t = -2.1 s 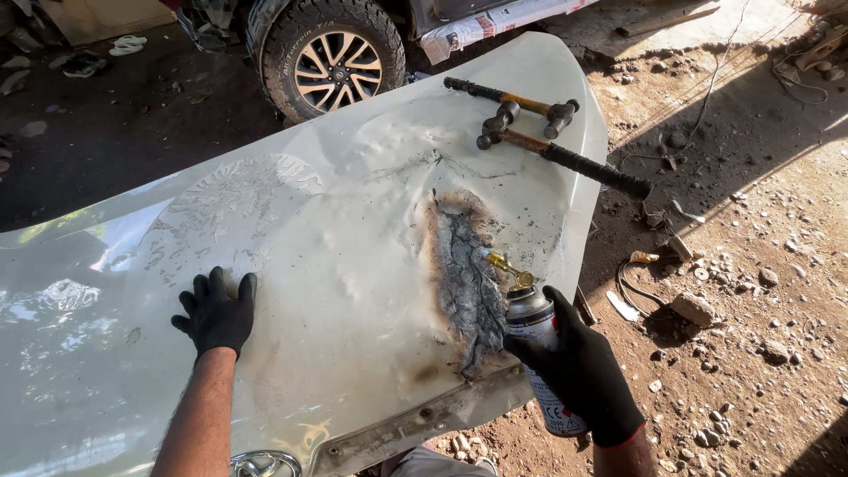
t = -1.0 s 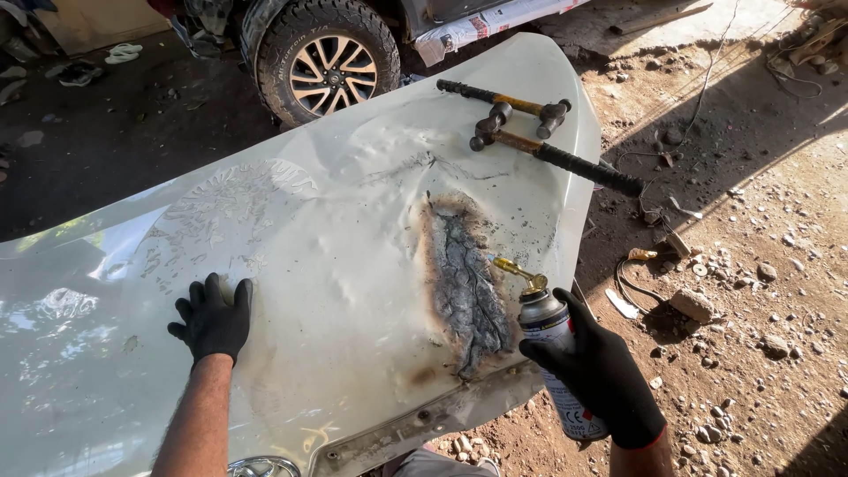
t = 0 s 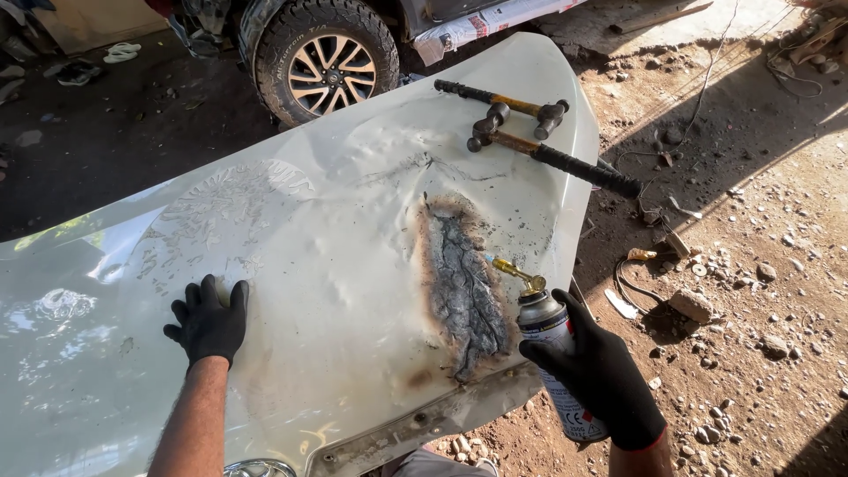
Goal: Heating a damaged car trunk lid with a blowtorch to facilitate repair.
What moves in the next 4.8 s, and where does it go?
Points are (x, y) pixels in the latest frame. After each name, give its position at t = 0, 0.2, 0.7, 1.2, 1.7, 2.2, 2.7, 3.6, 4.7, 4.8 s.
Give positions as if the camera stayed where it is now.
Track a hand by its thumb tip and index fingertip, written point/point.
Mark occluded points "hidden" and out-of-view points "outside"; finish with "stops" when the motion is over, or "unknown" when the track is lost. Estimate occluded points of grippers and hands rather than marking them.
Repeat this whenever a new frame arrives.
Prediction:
gas canister blowtorch with brass nozzle: (550, 338) (554, 340) (555, 344) (555, 343) (547, 348) (533, 355) (547, 345) (543, 351) (565, 359) (565, 359)
right hand: (525, 347)/(563, 294) (529, 350)/(567, 293) (530, 354)/(565, 295) (531, 354)/(564, 292) (523, 362)/(547, 300) (510, 371)/(529, 304) (521, 358)/(551, 295) (522, 367)/(541, 298) (541, 372)/(561, 305) (544, 374)/(564, 307)

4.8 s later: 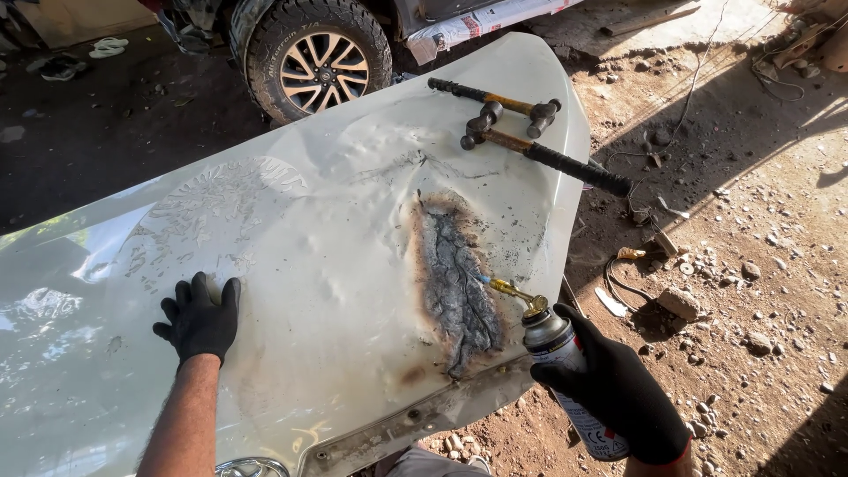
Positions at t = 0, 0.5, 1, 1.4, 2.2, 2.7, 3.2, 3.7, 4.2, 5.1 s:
gas canister blowtorch with brass nozzle: (556, 355) (548, 359) (546, 357) (542, 355) (550, 356) (546, 360) (546, 361) (552, 362) (555, 373) (553, 374)
right hand: (535, 371)/(556, 304) (525, 377)/(545, 308) (523, 376)/(543, 304) (519, 377)/(540, 305) (527, 373)/(548, 304) (525, 378)/(546, 311) (526, 379)/(545, 311) (530, 381)/(549, 308) (535, 392)/(548, 324) (534, 395)/(548, 321)

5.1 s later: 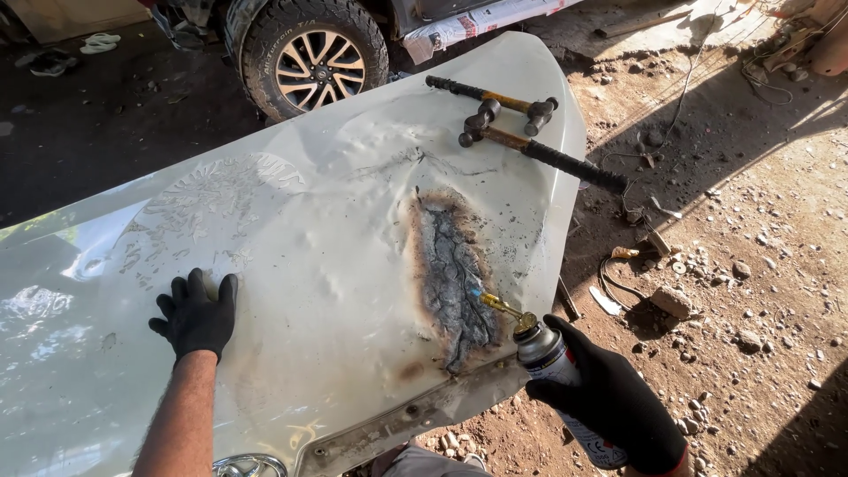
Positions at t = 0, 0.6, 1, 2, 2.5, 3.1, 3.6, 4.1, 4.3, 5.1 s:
right hand: (531, 387)/(545, 315) (539, 383)/(554, 311) (537, 391)/(550, 313) (536, 392)/(550, 314) (534, 403)/(543, 323) (534, 405)/(539, 323) (529, 403)/(530, 322) (524, 401)/(527, 318) (532, 394)/(538, 319) (534, 385)/(548, 312)

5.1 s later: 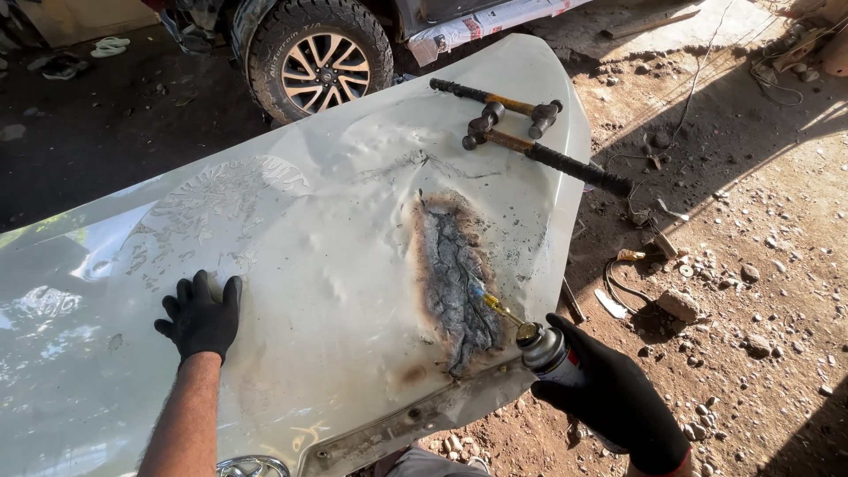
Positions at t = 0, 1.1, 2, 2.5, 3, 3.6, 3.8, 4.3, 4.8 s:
gas canister blowtorch with brass nozzle: (555, 364) (562, 381) (561, 386) (554, 386) (540, 409) (534, 441) (514, 441) (516, 432) (516, 439)
left hand: (238, 285)/(207, 279) (239, 285)/(206, 277) (238, 283)/(206, 276) (239, 283)/(207, 275) (247, 285)/(216, 278) (246, 283)/(222, 285) stops
right hand: (536, 388)/(551, 314) (543, 403)/(544, 333) (546, 409)/(541, 340) (537, 416)/(537, 345) (517, 435)/(541, 358) (502, 455)/(550, 398) (489, 461)/(526, 402) (489, 447)/(531, 396) (488, 452)/(524, 409)

